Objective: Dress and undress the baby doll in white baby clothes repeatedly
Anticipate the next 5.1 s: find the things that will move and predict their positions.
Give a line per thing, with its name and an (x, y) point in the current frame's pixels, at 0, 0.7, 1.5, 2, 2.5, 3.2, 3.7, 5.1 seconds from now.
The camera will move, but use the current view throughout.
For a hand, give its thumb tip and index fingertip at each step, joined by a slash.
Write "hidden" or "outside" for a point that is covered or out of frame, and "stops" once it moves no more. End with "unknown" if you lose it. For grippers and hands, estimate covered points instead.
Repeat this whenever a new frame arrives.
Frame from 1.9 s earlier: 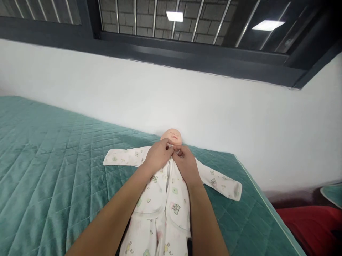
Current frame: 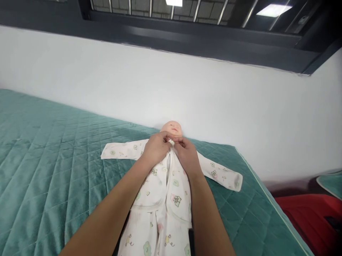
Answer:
left hand: (167, 143)/(174, 139) (166, 142)/(174, 141) (163, 149)/(168, 148) (168, 155)/(167, 156) (170, 155)/(171, 155) (168, 155)/(169, 154) (168, 155)/(168, 154) (164, 161)/(168, 152)
right hand: (176, 143)/(173, 140) (181, 144)/(174, 144) (184, 167)/(179, 160) (171, 165)/(174, 158) (174, 162)/(173, 157) (178, 157)/(176, 157) (172, 159)/(170, 155) (166, 165)/(169, 155)

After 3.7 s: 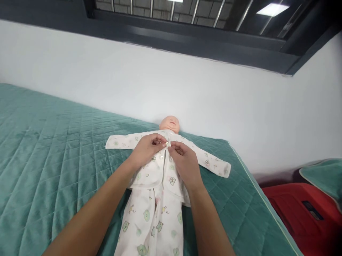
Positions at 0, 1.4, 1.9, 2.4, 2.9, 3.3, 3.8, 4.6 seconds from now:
left hand: (167, 143)/(167, 143) (163, 148)/(167, 141) (165, 142)/(165, 142) (164, 161)/(164, 161) (165, 156)/(166, 156) (164, 156)/(163, 156) (164, 157)/(162, 157) (157, 160)/(163, 157)
right hand: (170, 147)/(168, 144) (165, 152)/(168, 144) (168, 152)/(170, 143) (171, 161)/(175, 168) (167, 150)/(169, 162) (167, 149)/(169, 163) (166, 149)/(167, 159) (166, 151)/(167, 159)

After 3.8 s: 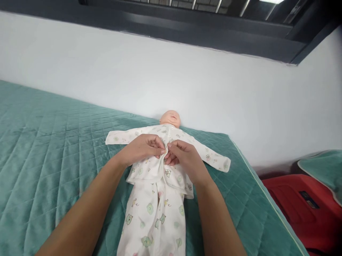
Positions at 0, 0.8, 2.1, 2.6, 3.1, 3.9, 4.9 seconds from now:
white printed baby romper: (156, 214) (156, 214) (156, 214) (156, 214) (156, 214) (156, 214) (149, 229)
left hand: (166, 151)/(163, 151) (158, 154)/(164, 151) (147, 133)/(149, 128) (131, 137)/(129, 127) (109, 150)/(108, 140) (121, 193)/(125, 191) outside
right hand: (168, 143)/(168, 153) (168, 145)/(169, 153) (163, 148)/(169, 131) (182, 142)/(182, 133) (211, 168)/(218, 158) (190, 236)/(187, 207) outside

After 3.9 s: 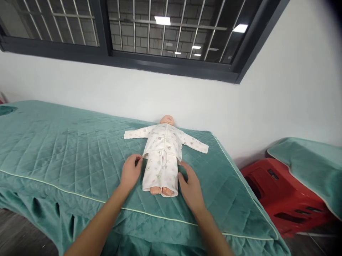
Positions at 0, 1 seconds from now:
left hand: (142, 159)/(143, 159) (145, 188)/(147, 188)
right hand: (181, 173)/(179, 162) (162, 188)/(158, 190)

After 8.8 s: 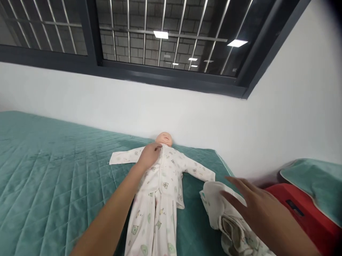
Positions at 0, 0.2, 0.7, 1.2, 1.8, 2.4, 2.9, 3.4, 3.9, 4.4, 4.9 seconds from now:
white printed baby shirt: (162, 171) (161, 173) (161, 176) (161, 177) (160, 174) (161, 176) (160, 173) (160, 174) (159, 173) (162, 172) (168, 166)
left hand: (159, 148)/(163, 146) (162, 146)/(167, 146) (161, 147)/(165, 145) (161, 147)/(167, 146) (163, 151)/(164, 154) (164, 156)/(165, 156) (163, 158)/(163, 164) (160, 169)/(162, 168) (162, 172)/(167, 164) (160, 169)/(160, 169) (140, 149)/(136, 150)

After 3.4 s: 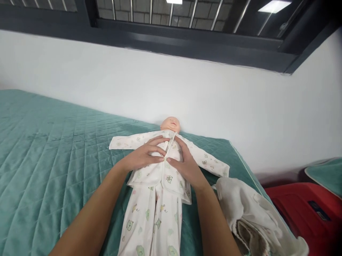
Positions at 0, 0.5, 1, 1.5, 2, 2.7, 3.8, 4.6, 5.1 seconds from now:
white printed baby shirt: (165, 164) (164, 163) (167, 162) (174, 156) (171, 153) (169, 153) (167, 154) (141, 156) (145, 157)
baby doll: (163, 168) (163, 168) (163, 168) (163, 168) (163, 168) (163, 168) (163, 168) (171, 161) (176, 164)
white printed baby romper: (153, 220) (153, 220) (153, 220) (153, 220) (153, 220) (153, 220) (153, 220) (168, 186) (172, 193)
left hand: (165, 160)/(168, 159) (168, 163)/(174, 154) (166, 160)/(165, 160) (143, 135)/(139, 135) (131, 141)/(135, 135) (141, 135)/(143, 132) (140, 144)/(142, 135) (140, 144)/(139, 137) (135, 146)/(134, 141)
right hand: (168, 157)/(175, 137) (171, 155)/(169, 147) (189, 150)/(190, 148) (202, 144)/(190, 147) (206, 154)/(205, 148) (188, 150)/(189, 142) (193, 156)/(193, 145) (144, 142)/(143, 137) (155, 137)/(152, 135)

